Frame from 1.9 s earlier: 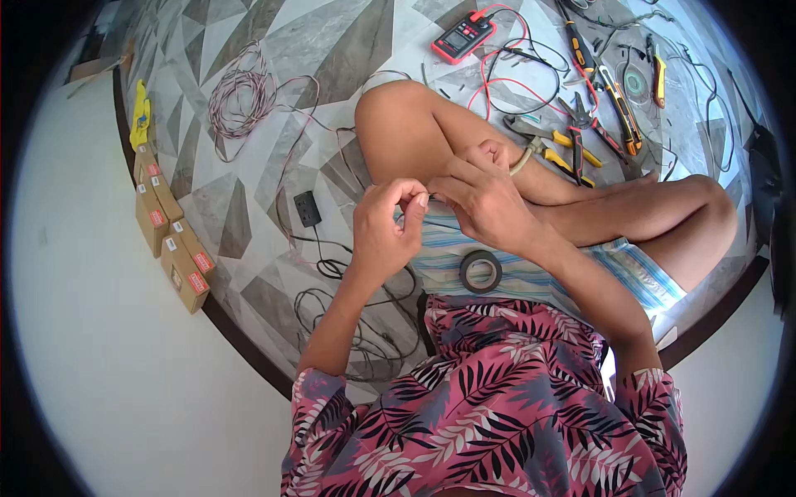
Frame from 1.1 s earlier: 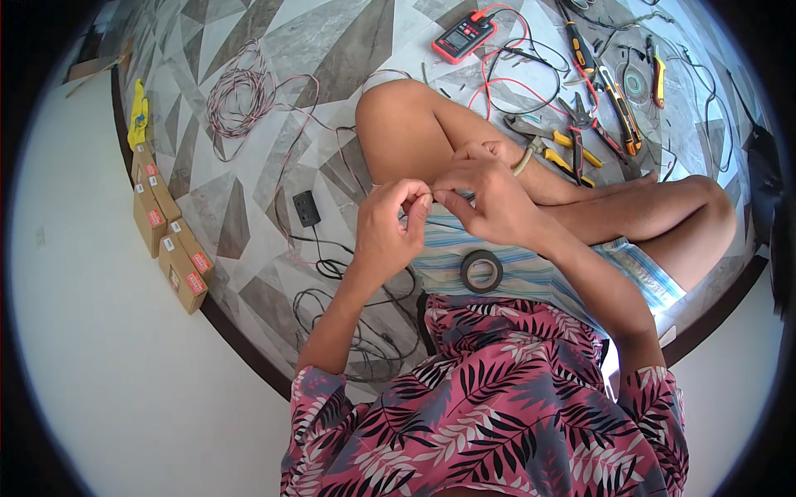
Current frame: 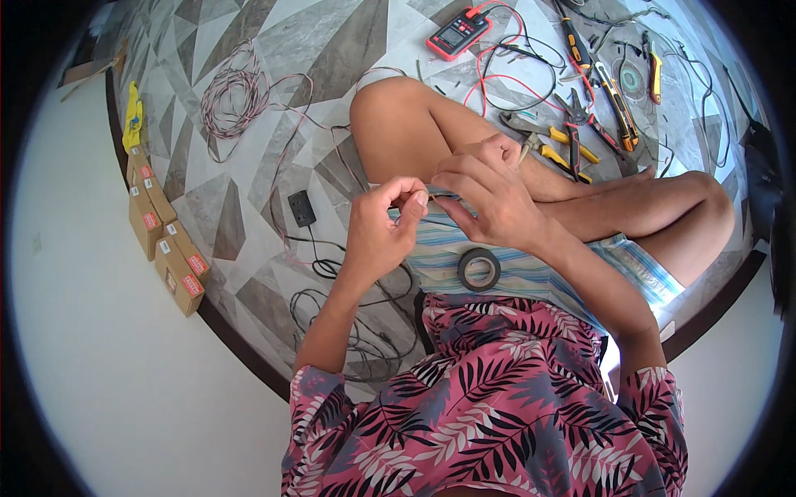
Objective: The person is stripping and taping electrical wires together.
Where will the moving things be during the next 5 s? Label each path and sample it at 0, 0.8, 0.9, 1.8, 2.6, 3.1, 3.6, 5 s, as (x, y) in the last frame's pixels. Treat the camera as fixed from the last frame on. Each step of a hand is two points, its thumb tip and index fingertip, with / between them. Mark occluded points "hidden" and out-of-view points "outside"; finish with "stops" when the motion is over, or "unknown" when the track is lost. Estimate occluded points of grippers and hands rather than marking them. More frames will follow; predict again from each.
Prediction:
right hand: (449, 205)/(443, 187) (454, 208)/(443, 194) (454, 209)/(441, 194) (447, 206)/(440, 194) (448, 213)/(441, 207) (444, 203)/(439, 199) stops

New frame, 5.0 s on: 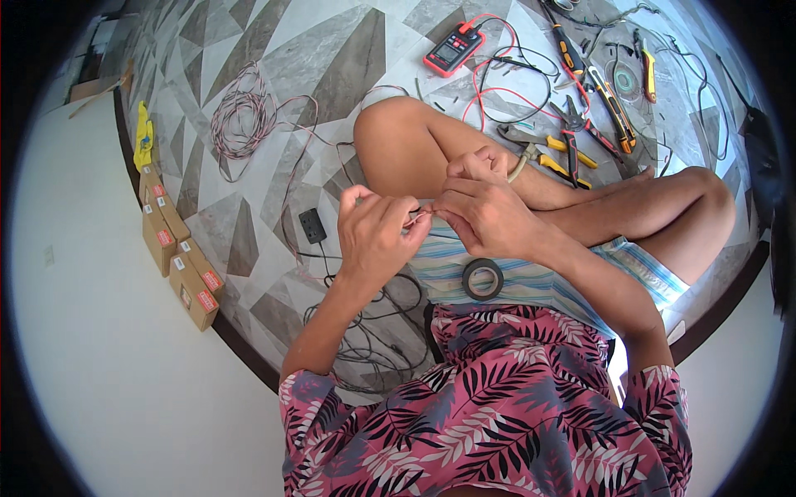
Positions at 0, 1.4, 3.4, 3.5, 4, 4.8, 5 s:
right hand: (451, 221)/(441, 214) (450, 219)/(447, 215) (443, 218)/(437, 209) (440, 218)/(435, 210) (456, 214)/(448, 209) (439, 228)/(430, 209) (438, 229)/(433, 217)

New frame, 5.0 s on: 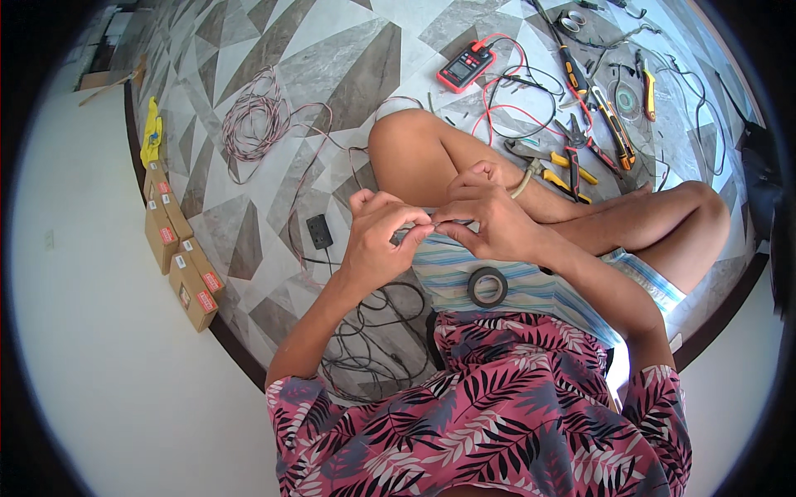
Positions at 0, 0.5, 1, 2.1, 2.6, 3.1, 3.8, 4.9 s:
beige sheathed cable: (521, 184) (525, 179) (523, 184) (527, 174) (524, 182) (524, 181) (527, 176) (501, 202)
red and white twisted wire: (432, 225) (435, 221) (436, 221) (436, 205) (436, 207) (437, 208) (414, 218) (414, 233)
left hand: (428, 229)/(425, 225) (430, 227)/(430, 220) (441, 225)/(440, 226) (429, 206)/(429, 215) (431, 210)/(428, 209) (433, 216)/(432, 212) (423, 216)/(425, 201) outside
right hand: (446, 236)/(442, 224) (459, 226)/(454, 216) (456, 225)/(445, 216) (454, 208)/(443, 197) (445, 218)/(438, 207) (448, 214)/(443, 204) (460, 215)/(449, 181) (495, 315)/(493, 299)

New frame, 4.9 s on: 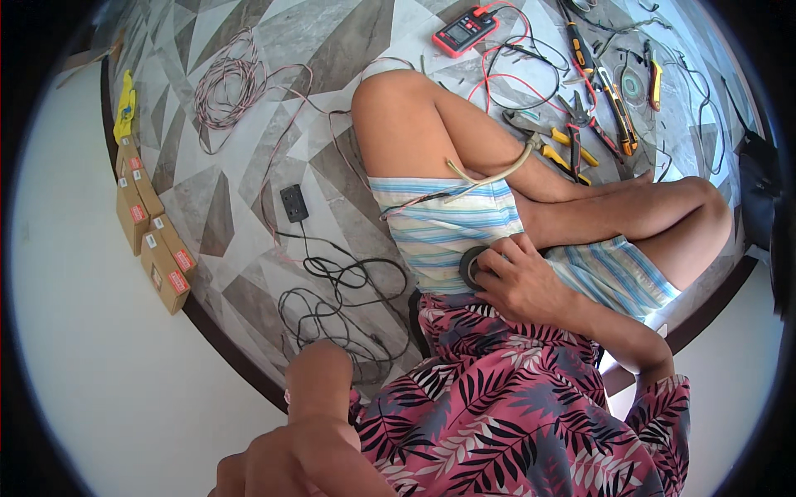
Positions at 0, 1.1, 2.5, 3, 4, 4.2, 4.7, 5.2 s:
black electrical tape roll: (473, 266) (492, 253) (431, 209) (447, 250) (442, 253) (445, 251) (435, 234) (445, 226)
red and white twisted wire: (398, 206) (398, 206) (400, 165) (396, 184) (402, 194) (402, 202) (408, 208) (416, 203)
left hand: outside (469, 266)/(460, 249) (384, 164)/(393, 168) (395, 189)/(403, 184) (396, 201)/(402, 197) (398, 218)/(406, 205) (414, 243)/(415, 214) (415, 230)/(412, 213)
right hand: (486, 298)/(485, 281) (501, 292)/(496, 263) (444, 233)/(439, 222) (452, 279)/(456, 266) (457, 278)/(460, 262) (460, 286)/(459, 270) (433, 263)/(436, 239) (439, 258)/(447, 236)

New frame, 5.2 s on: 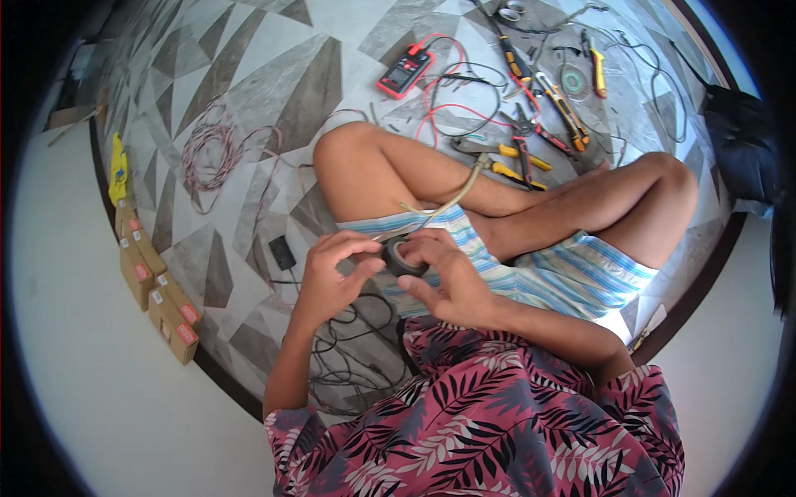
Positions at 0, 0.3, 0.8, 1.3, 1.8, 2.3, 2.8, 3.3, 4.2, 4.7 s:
black electrical tape roll: (403, 256) (404, 257) (397, 265) (393, 264) (395, 267) (397, 271) (395, 272) (405, 278) (384, 230) (382, 232)
beige sheathed cable: (450, 203) (452, 202) (451, 202) (448, 202) (451, 204) (450, 203) (452, 203) (455, 206) (471, 180) (455, 199)
red and white twisted wire: (377, 240) (378, 242) (375, 243) (371, 247) (375, 254) (378, 253) (385, 256) (394, 255) (388, 263) (371, 243)
left hand: (380, 263)/(375, 249) (379, 258)/(380, 248) (371, 250)/(369, 237) (366, 254)/(364, 229) (371, 262)/(373, 243) (372, 257)/(376, 248) (386, 249)/(382, 262) (392, 259)/(387, 258) (386, 263)/(375, 255) (381, 248)/(380, 229)
right hand: (404, 285)/(407, 264) (407, 288)/(409, 263) (403, 283)/(408, 276) (398, 274)/(397, 273) (397, 279)/(398, 279) (400, 281)/(406, 284) (400, 290)/(410, 279) (400, 292)/(395, 267) (387, 235)/(400, 238) (416, 276)/(409, 256)

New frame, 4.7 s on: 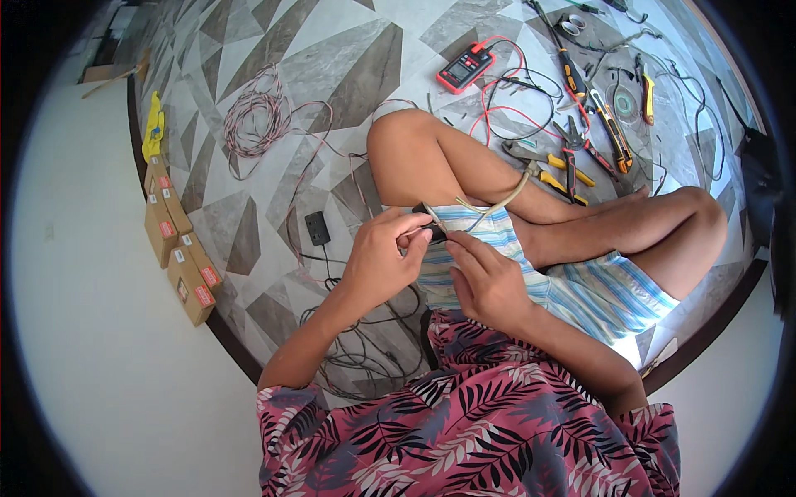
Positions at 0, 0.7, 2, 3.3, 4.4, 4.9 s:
black electrical tape roll: (429, 221) (437, 227) (429, 220) (437, 239) (442, 251) (421, 207)
beige sheathed cable: (505, 200) (506, 201) (521, 181) (506, 198) stops
red and white twisted wire: (417, 230) (419, 213) (415, 231) (424, 224) (429, 232) (424, 235)
left hand: (425, 237)/(427, 218) (418, 214)/(413, 218) (418, 225)/(414, 241) (422, 226)/(420, 216) (422, 235)/(422, 233) (425, 232)/(417, 241)
right hand: (456, 269)/(453, 249) (435, 246)/(456, 233) (437, 213)/(448, 183) (436, 253)/(449, 246) (427, 271)/(437, 251) (454, 228)/(441, 239)

